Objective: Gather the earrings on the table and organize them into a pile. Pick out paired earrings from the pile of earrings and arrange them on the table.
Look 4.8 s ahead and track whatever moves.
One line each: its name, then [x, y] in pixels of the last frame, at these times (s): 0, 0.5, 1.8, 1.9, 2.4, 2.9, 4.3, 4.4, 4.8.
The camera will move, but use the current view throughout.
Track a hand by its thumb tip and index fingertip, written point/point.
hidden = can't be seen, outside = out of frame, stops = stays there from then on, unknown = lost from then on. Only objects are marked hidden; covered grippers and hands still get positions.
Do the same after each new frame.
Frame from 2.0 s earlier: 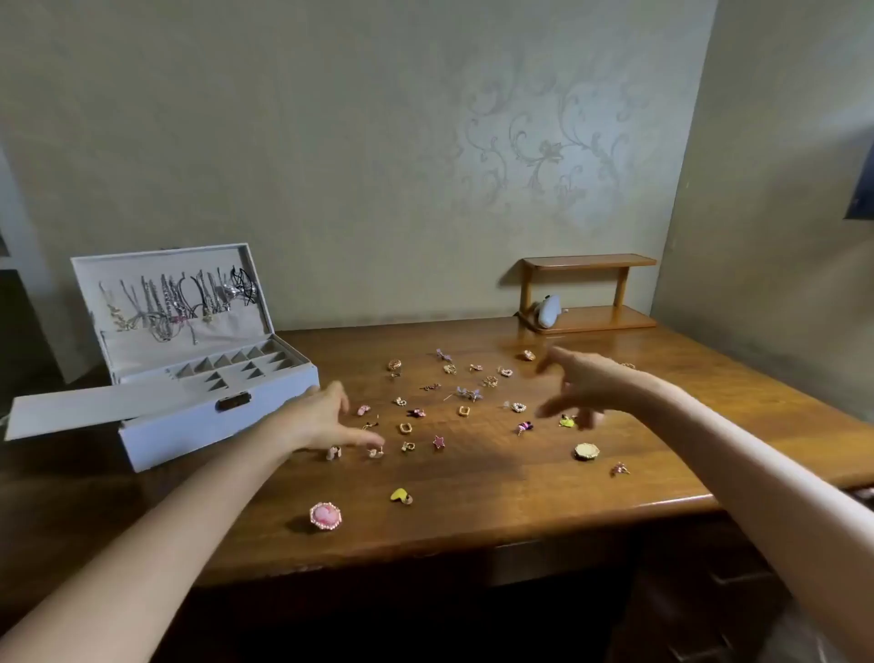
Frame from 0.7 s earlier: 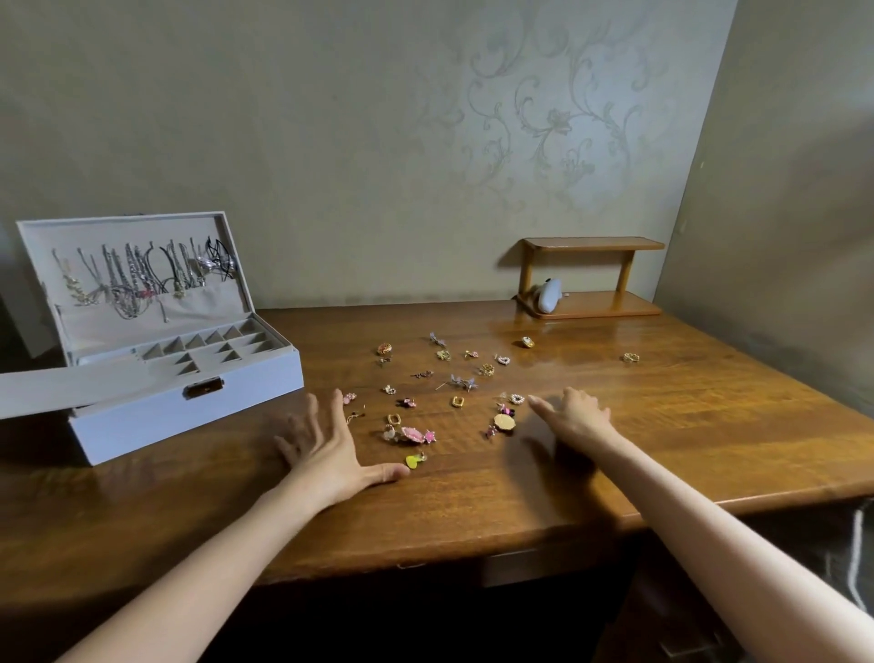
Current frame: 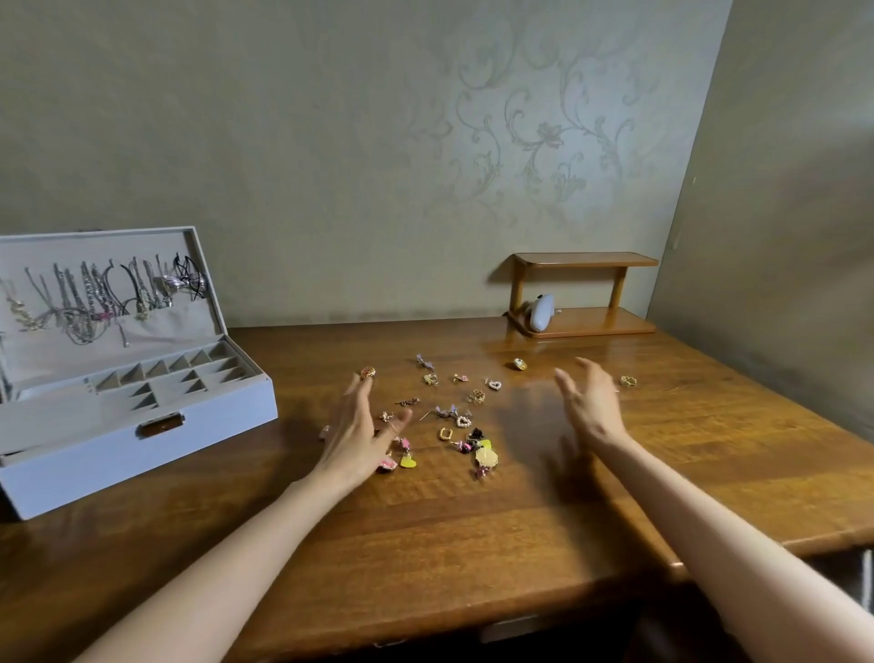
pink oval earring: [486, 457] [486, 457] [486, 457] [486, 457] [486, 457] [486, 457] [486, 457] [486, 457] [431, 521]
round gold and red earring: [519, 364] [519, 364] hidden hidden [433, 417] hidden [393, 471] stops
pink star earring: [481, 472] [481, 472] [481, 472] [481, 472] [481, 472] [481, 472] [467, 482] stops
blue flower earring: [423, 362] [423, 362] [432, 364] hidden hidden hidden [389, 452] stops
left hand: [417, 409]/[370, 373] [408, 389]/[393, 371] [436, 334]/[442, 358] [439, 336]/[446, 375] [428, 373]/[444, 409] [418, 406]/[417, 394] [361, 534]/[381, 466] [369, 515]/[379, 462] [399, 470]/[409, 462]
right hand: [558, 374]/[577, 363] [583, 377]/[610, 378] [435, 387]/[429, 380] [426, 401]/[418, 384] [468, 377]/[457, 368] [440, 400]/[427, 383] [469, 510]/[447, 458] [459, 501]/[446, 454] [432, 541]/[410, 507]

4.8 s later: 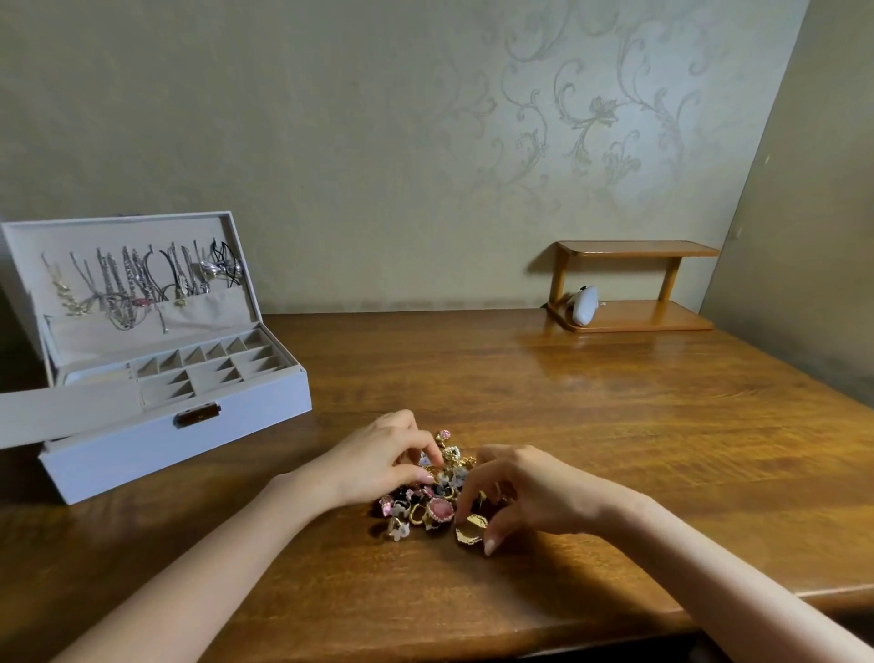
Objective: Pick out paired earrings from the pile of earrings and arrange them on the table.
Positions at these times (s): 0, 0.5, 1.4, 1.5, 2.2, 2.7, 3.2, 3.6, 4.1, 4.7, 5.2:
pink oval earring: [440, 509] [440, 509] [440, 509] [440, 509] [440, 509] [440, 509] [440, 509] [440, 509] [440, 509] [441, 512] [441, 469]
pink oval earring: [471, 529] [479, 521] [479, 521] [479, 521] [479, 521] [479, 521] [479, 521] [479, 521] [479, 521] [481, 526] [475, 479]
round gold and red earring: hidden hidden [408, 423] [407, 407] [410, 368] [404, 365] [413, 362] stops
round gold and red earring: [433, 473] [433, 473] [443, 427] [446, 411] [430, 371] [412, 367] [424, 362] stops
left hand: [438, 473]/[447, 464] [415, 462]/[420, 455] [409, 424]/[421, 415] [409, 410]/[418, 402] [406, 364]/[411, 359] [400, 361]/[402, 355] [401, 360]/[408, 349] [399, 366]/[395, 349] [429, 441]/[423, 435] [461, 517]/[449, 480] [453, 476]/[451, 451]
right hand: [474, 553]/[450, 513] [450, 475]/[445, 459] [445, 429]/[439, 430] [449, 416]/[441, 409] [433, 370]/[433, 368] [413, 377]/[416, 368] [429, 370]/[429, 360] [442, 369]/[441, 352] [441, 448]/[438, 438] [467, 526]/[465, 504] [475, 483]/[466, 483]

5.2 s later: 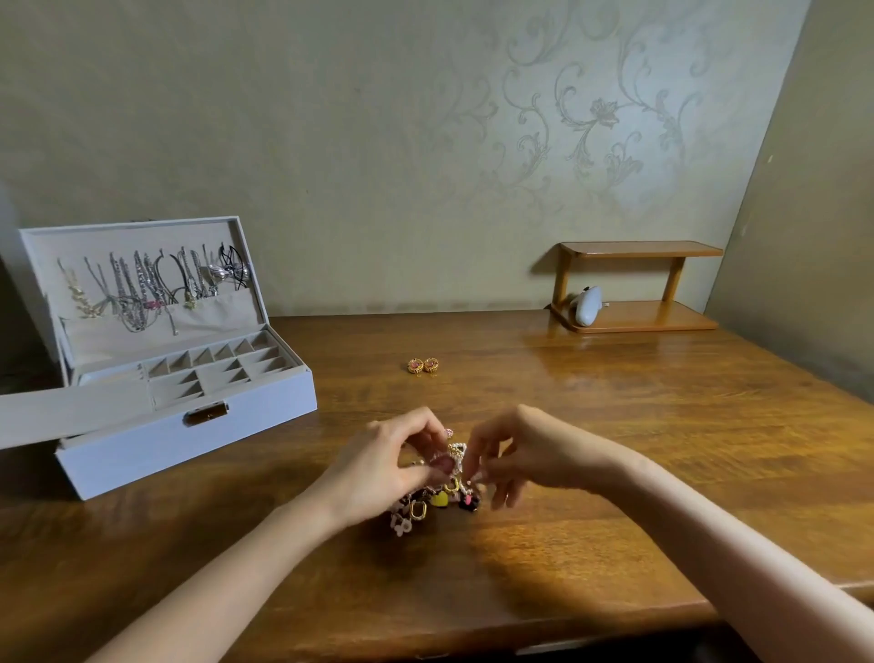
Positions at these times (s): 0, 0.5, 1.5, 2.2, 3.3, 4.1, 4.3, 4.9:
pink oval earring: [442, 465] [433, 419] [456, 424] [456, 393] [449, 371] [446, 364] stops
pink oval earring: [477, 476] [485, 421] hidden hidden [470, 370] [461, 366] stops
left hand: [455, 473]/[452, 448] [439, 422]/[443, 412] [440, 428]/[450, 410] [452, 396]/[458, 390] [454, 362]/[446, 358] [449, 355]/[444, 347] [446, 355]/[439, 340] [435, 359]/[433, 351]
right hand: [476, 479]/[467, 479] [489, 416]/[477, 420] [461, 429]/[459, 432] [466, 402]/[458, 411] [467, 369]/[473, 367] [458, 358]/[466, 360] [462, 355]/[470, 357] [482, 376]/[477, 375]

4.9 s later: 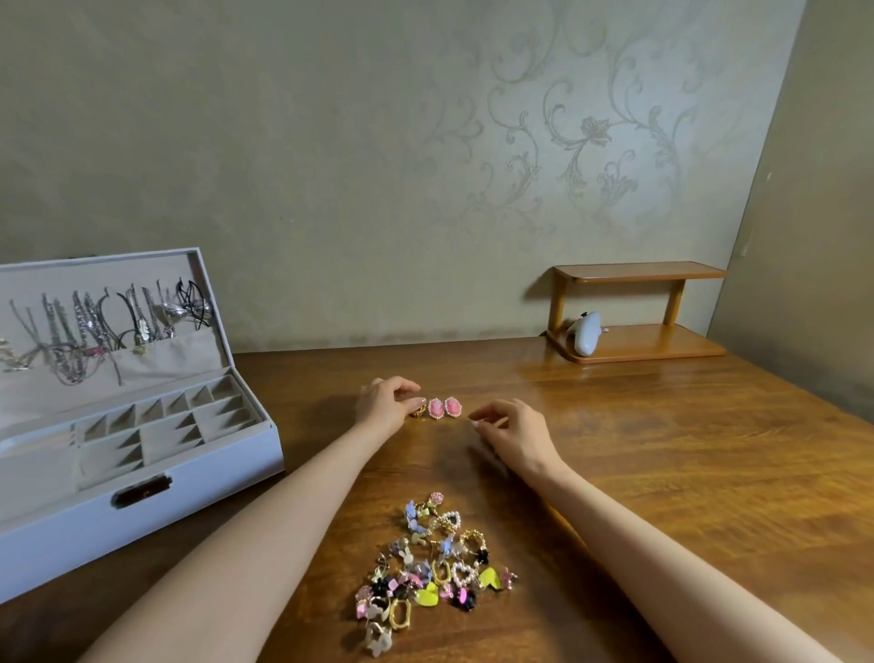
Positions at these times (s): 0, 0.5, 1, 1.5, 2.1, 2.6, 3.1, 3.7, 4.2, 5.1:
pearl heart earring: [463, 574] [463, 574] [463, 574] [463, 574] [463, 574] [473, 563] [468, 544] [464, 523] [484, 492] [478, 490]
pearl heart earring: [451, 519] [451, 519] [451, 519] [452, 520] hidden hidden hidden hidden [522, 501] [497, 489]
left hand: [423, 401]/[420, 392] [405, 403]/[408, 401] [423, 427]/[420, 419] [443, 504]/[433, 494] [466, 537]/[454, 530] [487, 571]/[485, 543] [485, 557]/[479, 524] [483, 506]/[479, 490] [480, 479]/[479, 474] [475, 474]/[478, 461]
right hand: [475, 422]/[470, 421] [476, 423]/[469, 424] [450, 473]/[443, 470] [459, 525]/[438, 510] [456, 489]/[459, 490] [462, 472]/[456, 477] [466, 481]/[467, 475] [496, 480]/[489, 462] [512, 475]/[503, 475] [511, 474]/[491, 466]

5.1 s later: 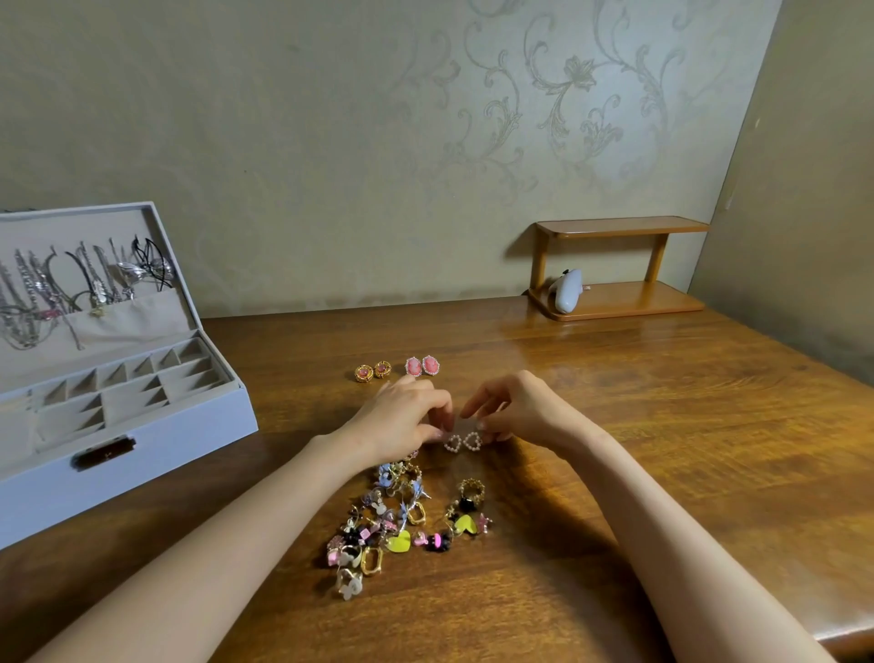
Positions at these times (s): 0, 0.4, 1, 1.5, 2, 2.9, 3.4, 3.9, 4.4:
pearl heart earring: [453, 443] [455, 437] [455, 437] [455, 437] [455, 437] [459, 385] [461, 363] stops
pearl heart earring: [472, 442] [476, 442] [473, 418] [473, 428] [473, 438] [473, 375] [471, 362] stops
left hand: [451, 428]/[454, 416] [443, 415]/[452, 409] [478, 417]/[470, 424] [478, 427]/[463, 428] [446, 427]/[460, 409] [464, 383]/[463, 370] [465, 372]/[461, 354] [454, 376]/[456, 363] [409, 463]/[417, 456]
right hand: [487, 427]/[467, 420] [479, 423]/[460, 408] [475, 401]/[471, 395] [477, 433]/[468, 409] [489, 406]/[478, 407] [498, 382]/[468, 367] [489, 369]/[468, 355] [494, 379]/[468, 370] [467, 499]/[449, 480]

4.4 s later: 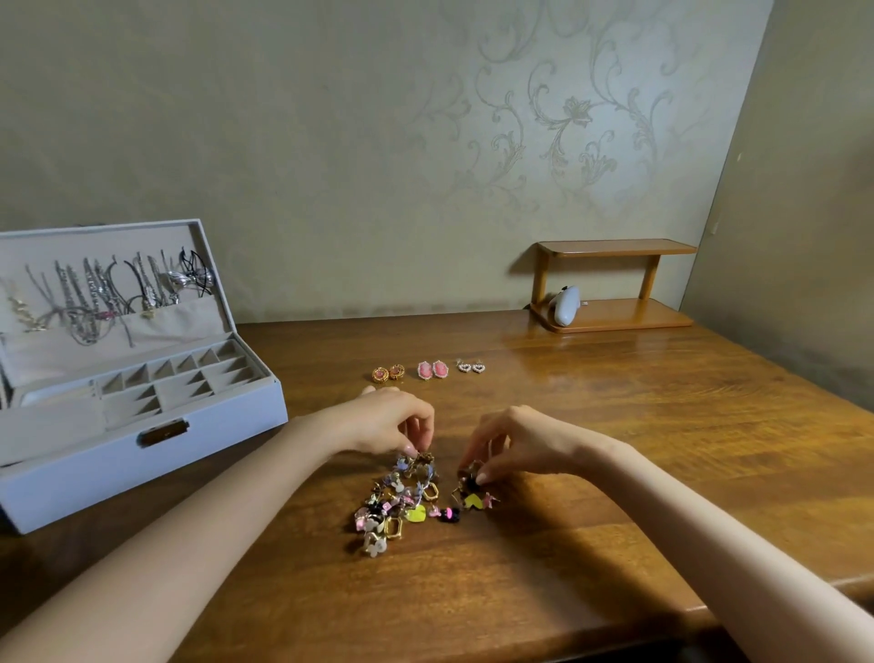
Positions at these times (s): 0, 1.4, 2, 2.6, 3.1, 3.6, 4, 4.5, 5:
gold wreath earring: [472, 470] [486, 429] [498, 434] [493, 426] [510, 393] [515, 371] [515, 363] [521, 364] [526, 368]
gold wreath earring: [423, 458] [450, 428] [456, 433] [476, 426] [498, 393] [509, 368] stops
left hand: [424, 450]/[431, 444] [453, 416]/[440, 420] [455, 434]/[475, 412] [473, 427]/[477, 412] [495, 386]/[494, 381] [503, 361]/[505, 356] [504, 356]/[505, 352] [465, 361]/[464, 347] [477, 378]/[480, 359]
right hand: [475, 480]/[459, 465] [490, 427]/[472, 425] [515, 436]/[484, 418] [507, 431]/[501, 425] [521, 392]/[518, 393] [522, 369]/[522, 369] [523, 359]/[520, 359] [528, 369]/[532, 362] [536, 376]/[518, 359]

